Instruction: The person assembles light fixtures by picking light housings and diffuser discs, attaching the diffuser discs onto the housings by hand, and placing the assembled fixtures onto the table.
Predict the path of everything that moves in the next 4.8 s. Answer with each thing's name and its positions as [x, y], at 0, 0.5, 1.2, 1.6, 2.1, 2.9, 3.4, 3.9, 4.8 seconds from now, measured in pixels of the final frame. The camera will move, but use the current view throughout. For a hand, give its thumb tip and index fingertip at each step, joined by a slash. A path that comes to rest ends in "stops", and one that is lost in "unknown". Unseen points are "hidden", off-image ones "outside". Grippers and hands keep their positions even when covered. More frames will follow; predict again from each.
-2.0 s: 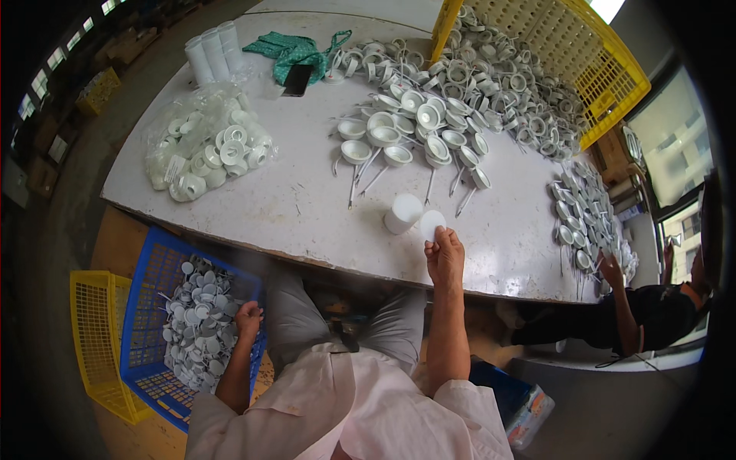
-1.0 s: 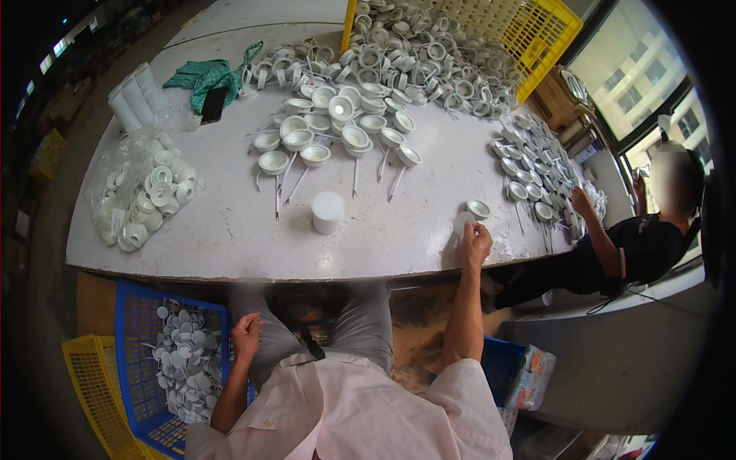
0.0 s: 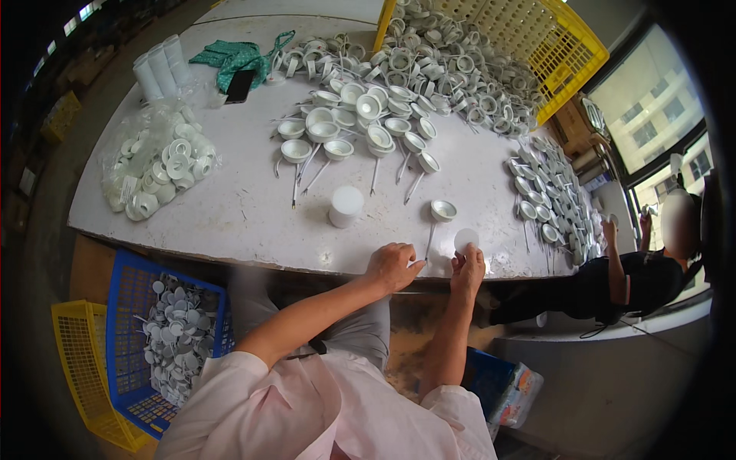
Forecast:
white light housing with wire: [443, 210] [476, 200] [522, 207] [413, 250] [314, 285] [295, 375] [242, 346] [164, 340] hidden
white diffuser disc: [467, 240] [454, 213] [424, 232] [383, 245] [355, 252] [326, 271] [274, 283] [164, 338] hidden
white light housing with wire: hidden hidden hidden hidden hidden hidden hidden [519, 248] [456, 249]
left hand: [420, 267]/[410, 260] [440, 228]/[426, 203] [425, 250]/[413, 220] [385, 250]/[373, 229] [353, 255]/[344, 235] [331, 279]/[318, 254] [265, 274]/[263, 266] [156, 340]/[154, 341] [365, 300]/[364, 280]
right hand: [471, 244]/[468, 247] [461, 213]/[459, 216] [434, 234]/[434, 226] [393, 247]/[395, 235] [363, 251]/[367, 239] [336, 264]/[339, 264] [319, 274]/[315, 273] [380, 246]/[377, 243] [442, 273]/[444, 277]

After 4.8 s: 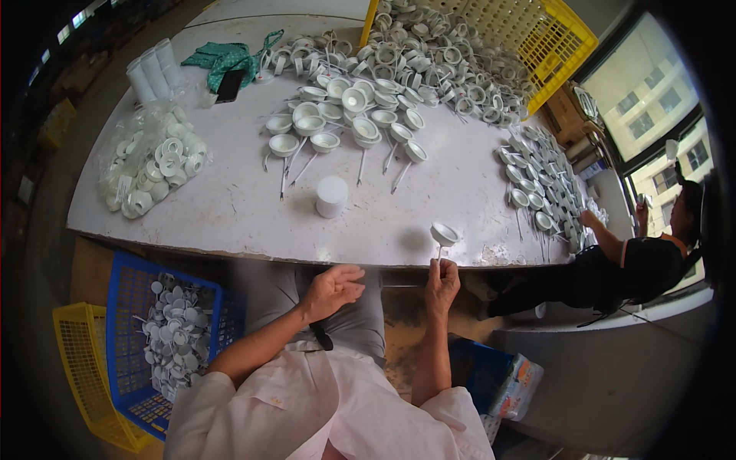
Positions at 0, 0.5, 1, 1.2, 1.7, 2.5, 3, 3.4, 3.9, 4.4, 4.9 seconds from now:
white light housing with wire: [444, 235] [325, 255] [257, 236] [263, 246] [282, 243] [306, 238] [304, 241] [298, 247] [222, 276] [169, 327] hidden
white diffuser disc: [332, 190] [332, 190] [332, 190] [337, 190] [359, 208] [319, 242] [316, 247] [311, 251] [245, 275] [172, 327] hidden
left hand: [355, 290]/[354, 270] [349, 273]/[333, 234] [302, 258]/[282, 225] [307, 266]/[288, 234] [314, 267]/[298, 232] [326, 251]/[322, 228] [320, 253]/[316, 230] [313, 257]/[312, 234] [237, 267]/[244, 259] [175, 333]/[167, 324] [205, 319]/[201, 312]
right hand: [434, 263]/[436, 266] [353, 294]/[354, 296] [359, 210]/[366, 210] [349, 190]/[359, 201] [374, 214]/[368, 216] [339, 268]/[329, 247] [332, 271]/[325, 251] [322, 276]/[318, 257] [336, 265]/[332, 249] [382, 254]/[378, 241] [479, 228]/[489, 232]

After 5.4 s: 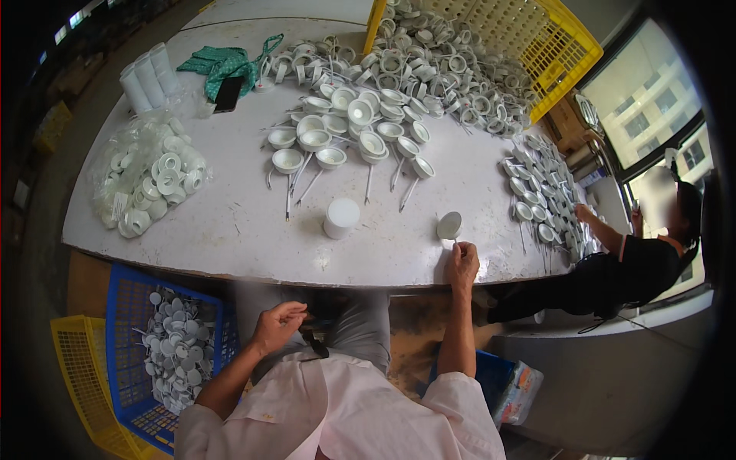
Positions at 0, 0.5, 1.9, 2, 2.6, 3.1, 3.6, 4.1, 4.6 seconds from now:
white light housing with wire: [450, 225] [361, 270] [320, 279] [322, 276] [333, 269] [329, 272] [326, 277] [316, 275] [178, 306]
white diffuser disc: [344, 212] [344, 212] [370, 227] [371, 232] [335, 272] [325, 273] [321, 278] [311, 277] [178, 306]
left hand: [298, 319]/[301, 305] [369, 297]/[348, 247] [331, 298]/[311, 263] [332, 296]/[313, 260] [340, 290]/[333, 254] [329, 276]/[323, 253] [322, 279]/[319, 258] [315, 278]/[309, 257] [174, 300]/[170, 295]
right hand: [456, 247]/[459, 248] [367, 290]/[365, 289] [388, 228]/[380, 231] [387, 235]/[379, 236] [359, 287]/[347, 271] [348, 295]/[333, 276] [341, 299]/[328, 281] [344, 293]/[339, 272] [470, 248]/[479, 239]

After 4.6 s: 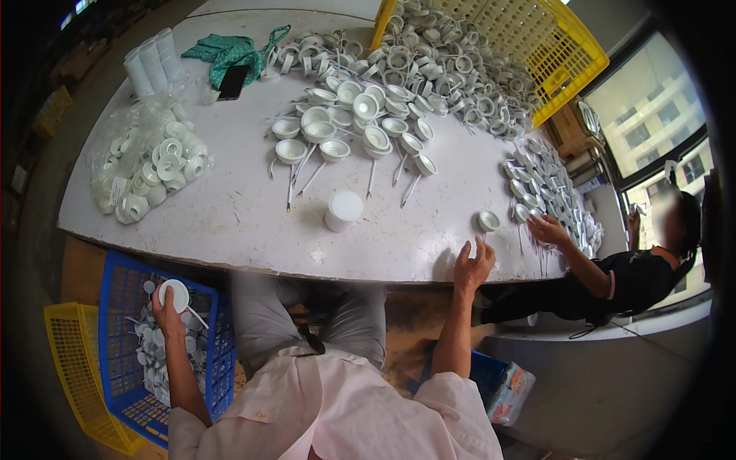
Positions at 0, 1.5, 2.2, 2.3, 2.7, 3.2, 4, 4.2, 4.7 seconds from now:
white light housing with wire: [489, 221] [349, 262] [311, 264] [312, 265] [315, 269] [316, 268] [324, 262] [323, 264] [319, 269]
white diffuser disc: [346, 206] [346, 206] [352, 206] [352, 206] [354, 203] [365, 216] [315, 265] [313, 268] [309, 272]
left hand: [169, 289]/[165, 284] [350, 288]/[333, 245] [321, 287]/[299, 245] [321, 288]/[299, 246] [324, 293]/[302, 251] [326, 292]/[305, 248] [323, 274]/[314, 243] [320, 274]/[312, 244] [316, 277]/[311, 251]
right hand: [468, 246]/[477, 238] [355, 284]/[355, 283] [361, 202]/[368, 212] [364, 202]/[369, 212] [368, 199]/[371, 201] [380, 219]/[379, 215] [325, 263]/[334, 256] [324, 262]/[334, 258] [319, 269]/[333, 267]

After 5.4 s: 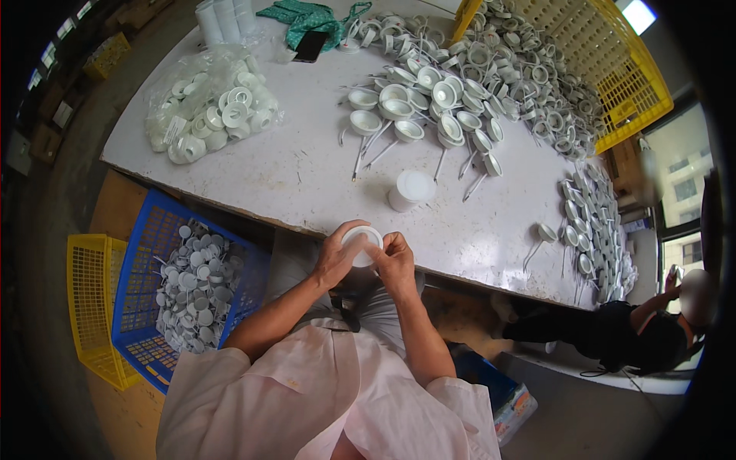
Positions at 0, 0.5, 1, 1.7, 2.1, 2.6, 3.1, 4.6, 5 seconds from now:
white light housing with wire: [362, 245] [206, 252] hidden hidden hidden hidden hidden hidden hidden
white diffuser disc: [362, 245] [207, 252] hidden hidden hidden hidden hidden hidden hidden
white light housing with wire: [546, 232] [546, 232] [537, 233] [382, 246] [350, 230] [364, 224] [523, 302] [487, 313] [374, 277]
left hand: [364, 241]/[364, 228] [206, 248]/[202, 239] [168, 295]/[156, 284] [390, 272]/[379, 224] [368, 252]/[352, 214] [381, 252]/[364, 210] [491, 323]/[521, 266] [454, 329]/[479, 288] [365, 296]/[370, 254]
right hand: [366, 243]/[378, 247] [523, 241]/[529, 243] [523, 252]/[524, 253] [384, 278]/[382, 274] [371, 284]/[365, 286] [398, 289]/[414, 262] [502, 333]/[540, 301] [519, 314]/[528, 306] [431, 202]/[433, 210]

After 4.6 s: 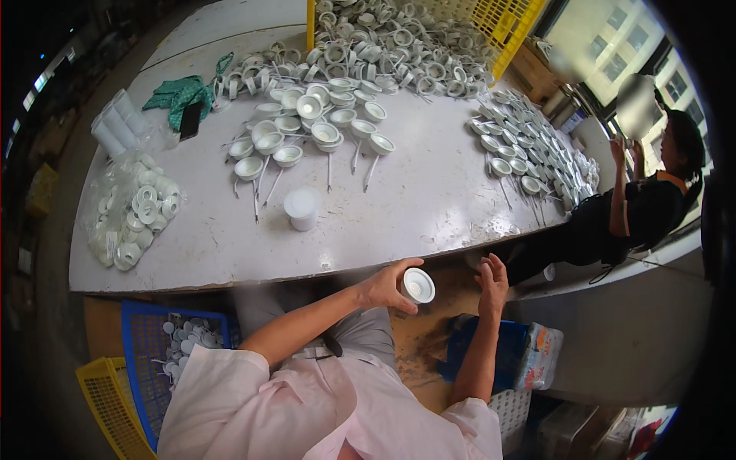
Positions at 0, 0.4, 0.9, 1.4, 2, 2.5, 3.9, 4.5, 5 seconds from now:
white light housing with wire: [417, 285] [301, 296] [287, 295] [293, 278] [298, 277] [297, 279] [171, 376] hidden hidden
white diffuser disc: [302, 202] [302, 202] [325, 206] [321, 235] [291, 277] [290, 279] [171, 375] hidden hidden
white light housing with wire: hidden hidden hidden [435, 184] [435, 184] [435, 184] [379, 208] [254, 285] [250, 296]
left hand: [411, 312]/[420, 263] [310, 317]/[300, 278] [299, 317]/[286, 281] [306, 300]/[287, 261] [301, 283]/[293, 260] [295, 282]/[291, 263] [172, 378]/[162, 379] [293, 297]/[272, 268] [291, 306]/[272, 283]
right hand: [478, 267]/[486, 255] [334, 207]/[342, 213] [340, 202]/[341, 211] [338, 243]/[336, 237] [324, 290]/[302, 279] [318, 295]/[300, 283] [384, 237]/[383, 238] [306, 293]/[305, 288] [318, 198]/[330, 210]

